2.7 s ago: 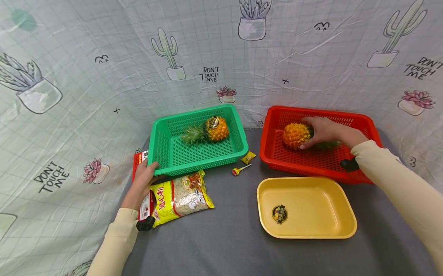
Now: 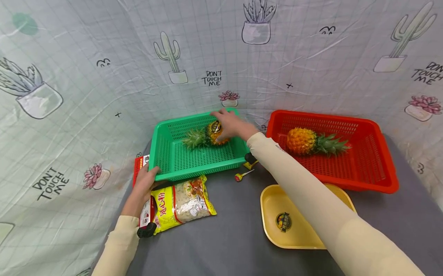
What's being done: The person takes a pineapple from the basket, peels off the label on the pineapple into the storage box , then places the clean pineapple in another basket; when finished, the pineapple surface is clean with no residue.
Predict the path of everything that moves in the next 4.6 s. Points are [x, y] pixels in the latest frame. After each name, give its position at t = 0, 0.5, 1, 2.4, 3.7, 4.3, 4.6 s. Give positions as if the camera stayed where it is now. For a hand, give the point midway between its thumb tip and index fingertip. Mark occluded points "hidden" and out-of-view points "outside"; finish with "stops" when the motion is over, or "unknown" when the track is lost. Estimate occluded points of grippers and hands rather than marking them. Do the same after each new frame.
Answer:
round black and yellow label: [217, 127] [217, 127] [217, 127] hidden [214, 128] [221, 126] [227, 128]
right hand: [210, 126] [210, 130] [207, 132] [210, 134] [209, 136] [215, 135] [219, 138]

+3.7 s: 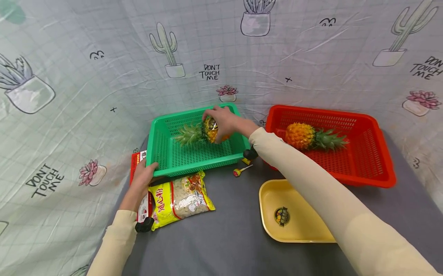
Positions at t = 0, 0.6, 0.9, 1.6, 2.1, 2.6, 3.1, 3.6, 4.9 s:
small pineapple with green crown: [206, 132] [211, 130] [214, 133] [219, 158] [222, 182] [225, 198] [224, 206] stops
round black and yellow label: [212, 123] [220, 122] [225, 123] [230, 146] [232, 169] [233, 185] [233, 193] stops
left hand: [153, 161] [152, 159] [153, 160] [154, 160] [153, 159] [153, 159] [153, 159] [154, 159] [189, 163]
right hand: [207, 131] [213, 131] [218, 134] [223, 158] [225, 180] [227, 197] [228, 204] stops

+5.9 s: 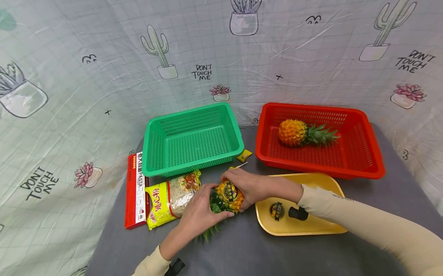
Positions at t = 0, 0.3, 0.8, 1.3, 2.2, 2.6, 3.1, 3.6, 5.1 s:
round black and yellow label: [230, 192] [230, 192] [230, 192] [230, 192] [232, 190] [241, 189] [261, 188] [280, 196] [295, 207]
right hand: [228, 197] [229, 197] [230, 184] [229, 185] [233, 186] [242, 185] [263, 184] [279, 191] [293, 199]

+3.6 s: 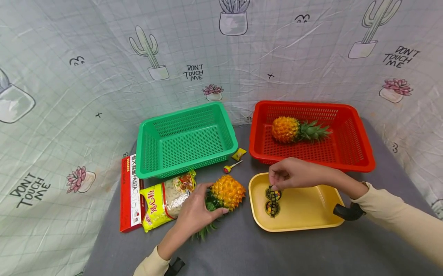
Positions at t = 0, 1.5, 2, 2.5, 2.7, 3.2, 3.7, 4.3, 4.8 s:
round black and yellow label: [273, 193] [289, 203] stops
right hand: [273, 188] [287, 196] [288, 196] [289, 197] [288, 195] [269, 194] [236, 191] [218, 192] [219, 195]

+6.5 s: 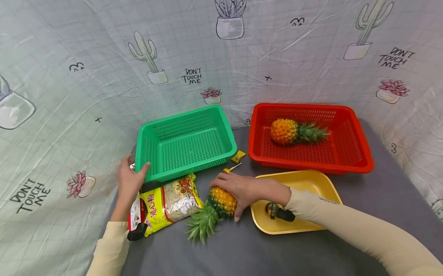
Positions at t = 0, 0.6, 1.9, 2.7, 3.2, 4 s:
small pineapple with green crown: [216, 207] [216, 206] [220, 194] [256, 159] [280, 138] [298, 140]
right hand: [220, 204] [221, 201] [226, 188] [262, 157] [285, 139] [303, 142]

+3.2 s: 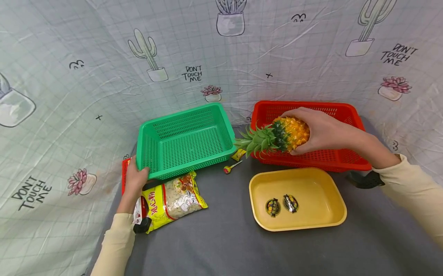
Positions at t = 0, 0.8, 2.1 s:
small pineapple with green crown: [280, 136] [299, 138] [303, 146]
right hand: [285, 137] [303, 140] [310, 147]

